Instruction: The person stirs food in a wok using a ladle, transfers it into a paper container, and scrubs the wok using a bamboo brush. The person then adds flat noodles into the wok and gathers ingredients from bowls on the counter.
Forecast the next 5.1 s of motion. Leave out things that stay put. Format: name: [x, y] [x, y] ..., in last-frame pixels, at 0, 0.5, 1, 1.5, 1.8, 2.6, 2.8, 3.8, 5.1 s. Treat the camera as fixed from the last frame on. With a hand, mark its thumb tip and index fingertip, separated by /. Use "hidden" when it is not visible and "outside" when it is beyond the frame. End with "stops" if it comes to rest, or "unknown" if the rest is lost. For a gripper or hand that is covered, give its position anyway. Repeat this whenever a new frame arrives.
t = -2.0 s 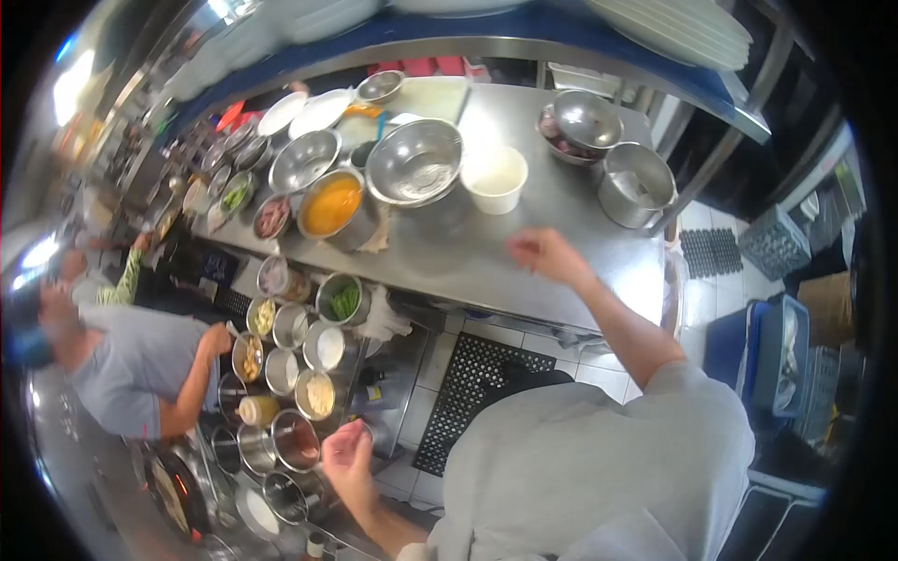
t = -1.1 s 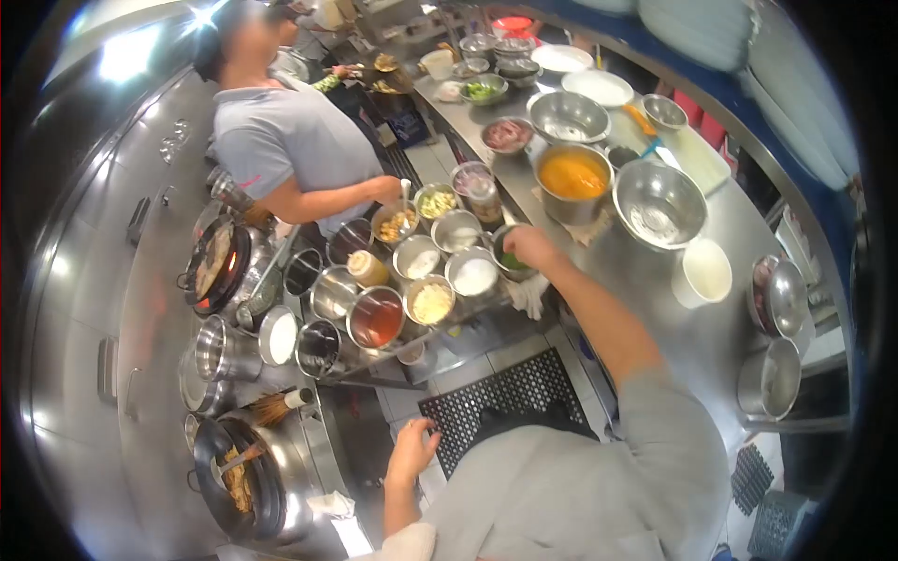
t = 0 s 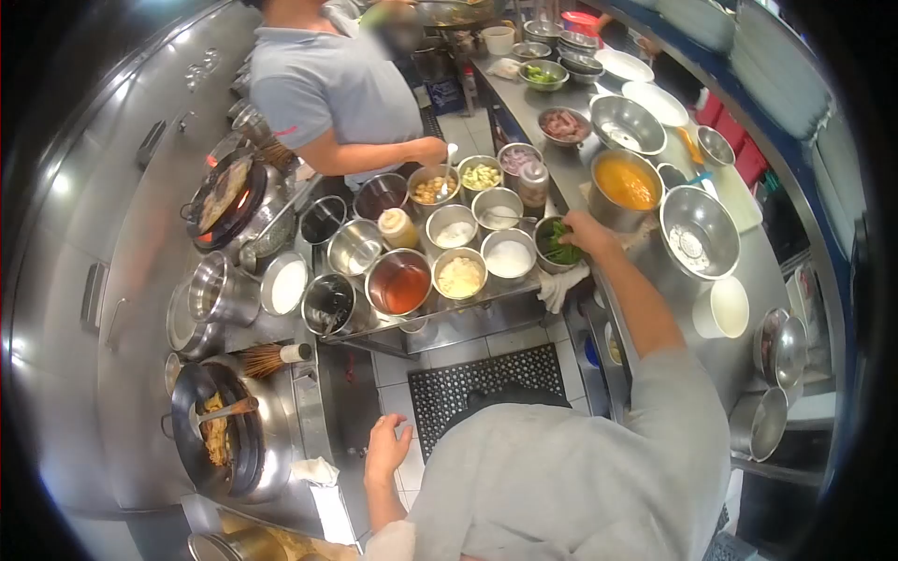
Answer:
long steel ladle with wooden handle: [219, 414] [219, 414] [211, 418] [203, 475] [208, 498] [201, 478] [195, 464] [186, 426] [181, 455]
handful of cut green scallions: [561, 231] [573, 209] [426, 238] [174, 397] [171, 420] [217, 423] stops
handful of cut green scallions: hidden hidden hidden hidden hidden hidden hidden [575, 248] [209, 376]
left hand: [409, 430]/[403, 422] [414, 448]/[408, 440] [227, 410]/[241, 400] [247, 483]/[243, 485] [270, 507]/[264, 511] [254, 480]/[252, 485] [245, 468]/[237, 470] [230, 419]/[224, 419] [232, 467]/[228, 472]
right hand: [562, 242]/[564, 229] [566, 219]/[571, 217] [413, 245]/[405, 246] [169, 409]/[174, 405] [172, 426]/[173, 424] [170, 400]/[167, 397] [201, 367]/[197, 364] [567, 252]/[562, 251] [175, 384]/[170, 383]

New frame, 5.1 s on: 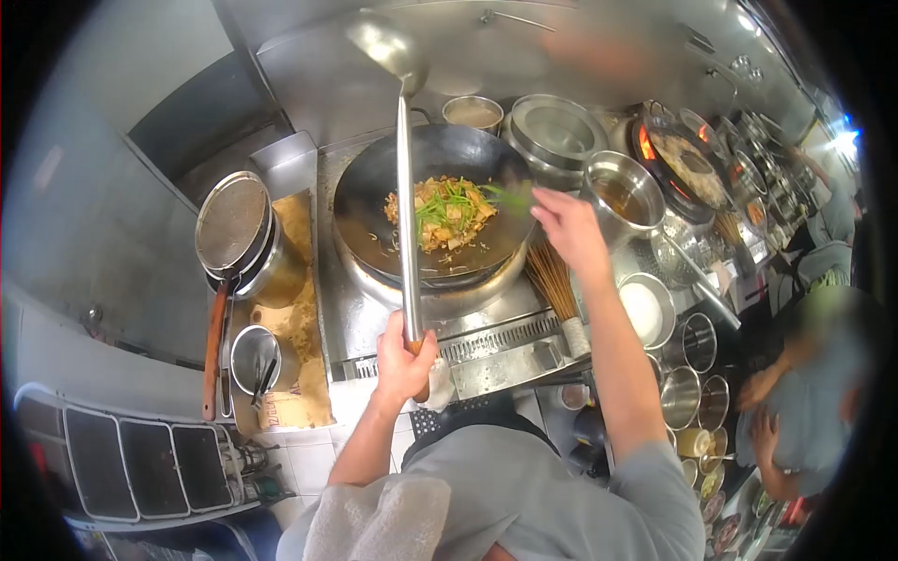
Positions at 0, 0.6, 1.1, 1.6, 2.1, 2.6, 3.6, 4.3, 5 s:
long steel ladle with wooden handle: [407, 210] [566, 143] [596, 133] [594, 162] [555, 225] [524, 244] [534, 303] [556, 304] [550, 301]
small white cloth: [439, 384] [441, 379] [419, 386] [432, 376] [423, 355] [432, 280] [426, 294] [420, 299] [427, 289]
handful of cut green scallions: [511, 199] [454, 203] [454, 203] [454, 203] [454, 203] hidden hidden hidden hidden
left hand: [431, 334]/[420, 325] [473, 384]/[461, 361] [444, 400]/[402, 381] [436, 384]/[426, 376] [397, 341]/[434, 337] [441, 264]/[447, 267] [442, 291]/[448, 290] [443, 307]/[449, 302] [443, 284]/[456, 287]
right hand: [549, 209]/[546, 194] [568, 160]/[566, 159] [589, 119]/[590, 121] [597, 163]/[602, 170] [564, 259]/[561, 233] [546, 285]/[540, 240] [564, 342]/[550, 297] [578, 350]/[567, 303] [573, 342]/[561, 296]

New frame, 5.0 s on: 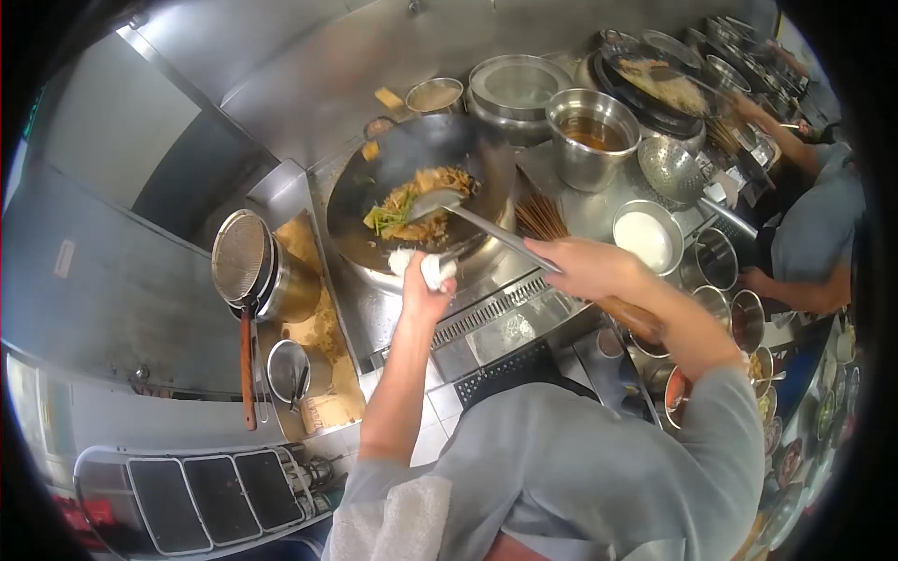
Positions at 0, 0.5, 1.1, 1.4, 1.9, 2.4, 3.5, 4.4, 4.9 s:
black wok: [420, 194] [422, 185] [419, 178] [443, 163] [417, 198] [412, 211] [405, 226] [384, 189] [388, 187]
long steel ladle with wooden handle: [516, 245] [519, 277] [450, 178] [497, 225] [552, 285] [469, 271] [488, 240] [462, 205] [451, 228]
small white cloth: [424, 268] [403, 268] [407, 264] [435, 252] [411, 286] [428, 319] [437, 318] [410, 350] [405, 266]
stir-fried flat noodles: [418, 203] [414, 220] [420, 197] [451, 180] [444, 191] [403, 164] [383, 185] [383, 207] [396, 200]
left hand: [424, 258]/[437, 257] [401, 249]/[420, 247] [427, 264]/[432, 260] [460, 247]/[455, 247] [416, 261]/[430, 256] [433, 301]/[443, 295] [439, 296]/[445, 292] [414, 334]/[428, 333] [402, 247]/[414, 250]
right hand: [550, 279]/[527, 238] [533, 329]/[536, 282] [455, 199]/[454, 201] [520, 250]/[498, 227] [562, 316]/[531, 270] [491, 319]/[481, 268] [523, 292]/[510, 239] [474, 231]/[468, 210] [498, 248]/[465, 216]

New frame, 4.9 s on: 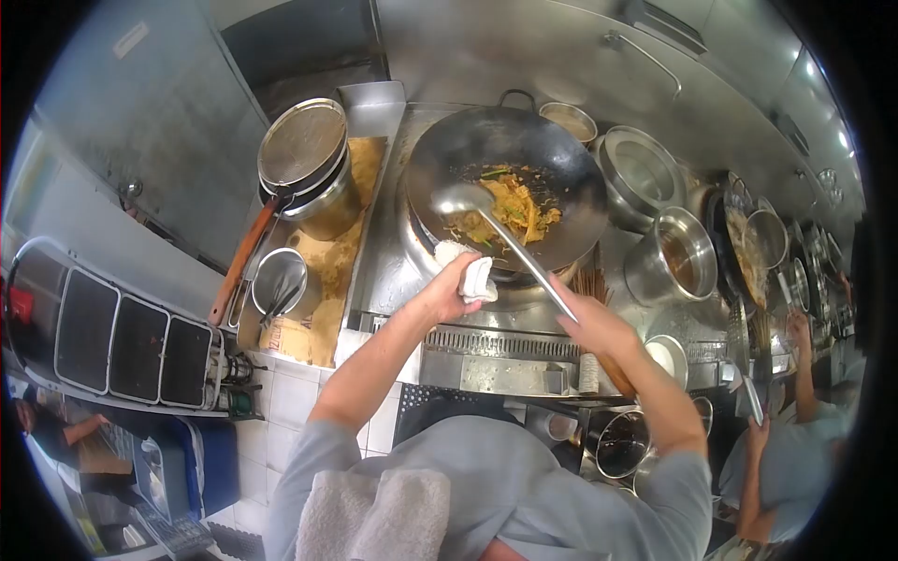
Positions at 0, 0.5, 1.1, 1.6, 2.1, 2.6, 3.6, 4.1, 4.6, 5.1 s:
black wok: [505, 192] [510, 216] [510, 220] [508, 219] [501, 240] [500, 205] [500, 240] [520, 241] [534, 242] [533, 243]
long steel ladle with wooden handle: [536, 272] [602, 349] [571, 342] [564, 328] [560, 328] [575, 342] [539, 350] [566, 335] [578, 337] [577, 325]
small white cloth: [467, 272] [484, 296] [476, 293] [469, 299] [455, 350] [445, 311] [464, 339] [479, 342] stops
stir-fried flat noodles: [505, 210] [524, 215] [519, 221] [514, 204] [508, 178] [488, 205] [476, 261] [501, 260] [522, 255] [521, 247]
left hand: [477, 253]/[485, 264] [499, 276]/[505, 276] [486, 281]/[494, 287] [480, 298]/[485, 297] [470, 337]/[475, 332] [460, 315]/[467, 309] [478, 340]/[482, 339] [495, 343]/[507, 341] [487, 342]/[504, 339] [487, 339]/[502, 334]
right hand: [564, 318]/[556, 271] [620, 407]/[621, 355] [578, 398]/[589, 346] [566, 388]/[581, 340] [551, 397]/[574, 354] [547, 392]/[570, 360] [560, 376]/[536, 359] [584, 365]/[566, 347] [582, 360]/[570, 337] [586, 374]/[574, 342]

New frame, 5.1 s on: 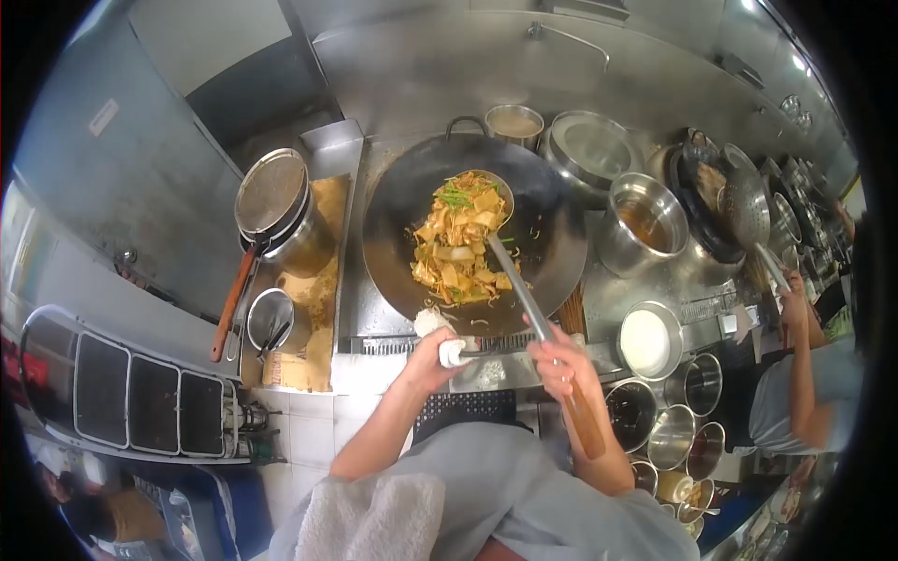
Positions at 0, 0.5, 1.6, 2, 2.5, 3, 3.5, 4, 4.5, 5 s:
black wok: [474, 236] [439, 253] [459, 215] [459, 208] [458, 204] [459, 210] [447, 219] [443, 215] [439, 217] [440, 198]
long steel ladle with wooden handle: [529, 302] [533, 270] [524, 280] [510, 277] [499, 280] [552, 307] [533, 322] [506, 301] [533, 289] [536, 232]
small white cloth: [442, 338] [438, 340] [449, 302] [437, 286] [442, 285] [447, 294] [429, 306] [429, 290] [433, 307] [429, 269]
stir-fried flat noodles: [462, 241] [436, 265] [452, 234] [445, 231] [446, 204] [464, 212] [436, 220] [435, 213] [425, 213] [436, 202]
left hand: [454, 334]/[469, 327] [451, 332]/[449, 335] [458, 295]/[466, 295] [449, 277]/[454, 277] [451, 283]/[457, 282] [451, 279]/[461, 279] [436, 286]/[445, 285] [439, 283]/[444, 286] [439, 299]/[445, 299] [438, 260]/[443, 264]
right hand: [548, 346]/[532, 318] [569, 312]/[537, 291] [537, 331]/[542, 286] [515, 342]/[528, 291] [518, 325]/[518, 282] [575, 344]/[566, 297] [558, 369]/[551, 316] [521, 361]/[530, 312] [560, 356]/[561, 304] [534, 274]/[546, 243]

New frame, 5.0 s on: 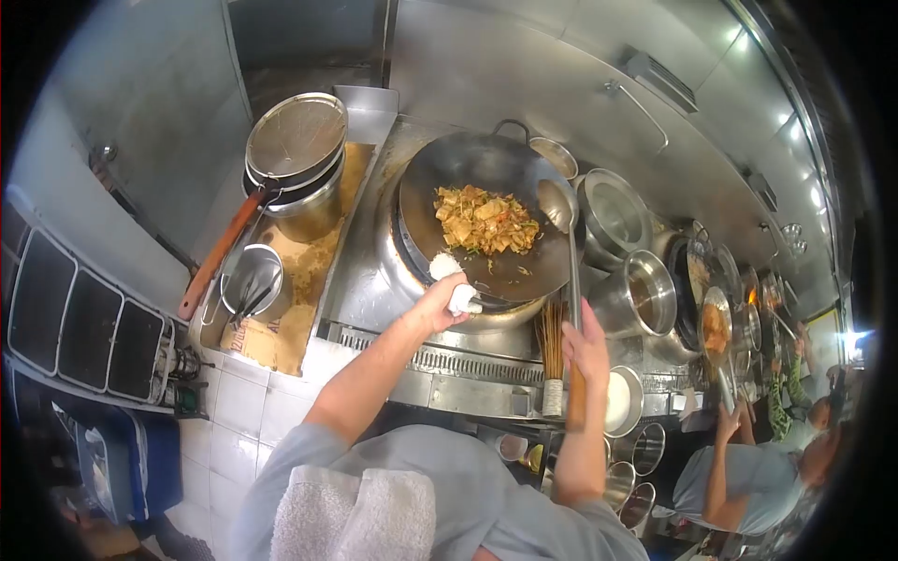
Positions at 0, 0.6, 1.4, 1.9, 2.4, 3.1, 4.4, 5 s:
black wok: [491, 217] [489, 217] [511, 230] [503, 239] [491, 252] [495, 275] [487, 336] outside
long steel ladle with wooden handle: [574, 288] [508, 251] [546, 336] [555, 362] [533, 386] [491, 387] [449, 501] outside
small white cloth: [455, 285] [455, 285] [463, 300] [457, 302] [431, 326] [417, 347] [353, 351] [291, 495]
stir-fried flat noodles: [485, 220] [472, 226] [521, 237] [514, 243] [469, 256] [471, 291] [476, 377] outside
left hand: [467, 279]/[470, 285] [468, 280]/[471, 286] [470, 298]/[475, 300] [472, 297]/[477, 298] [442, 323]/[449, 326] [428, 350]/[434, 346] [361, 351]/[369, 357] [293, 498]/[296, 501]
right hand: [561, 328]/[576, 300] [513, 291]/[514, 260] [552, 382]/[560, 341] [558, 408]/[565, 362] [510, 452]/[535, 418] [498, 383]/[489, 388] [431, 517]/[438, 482] outside

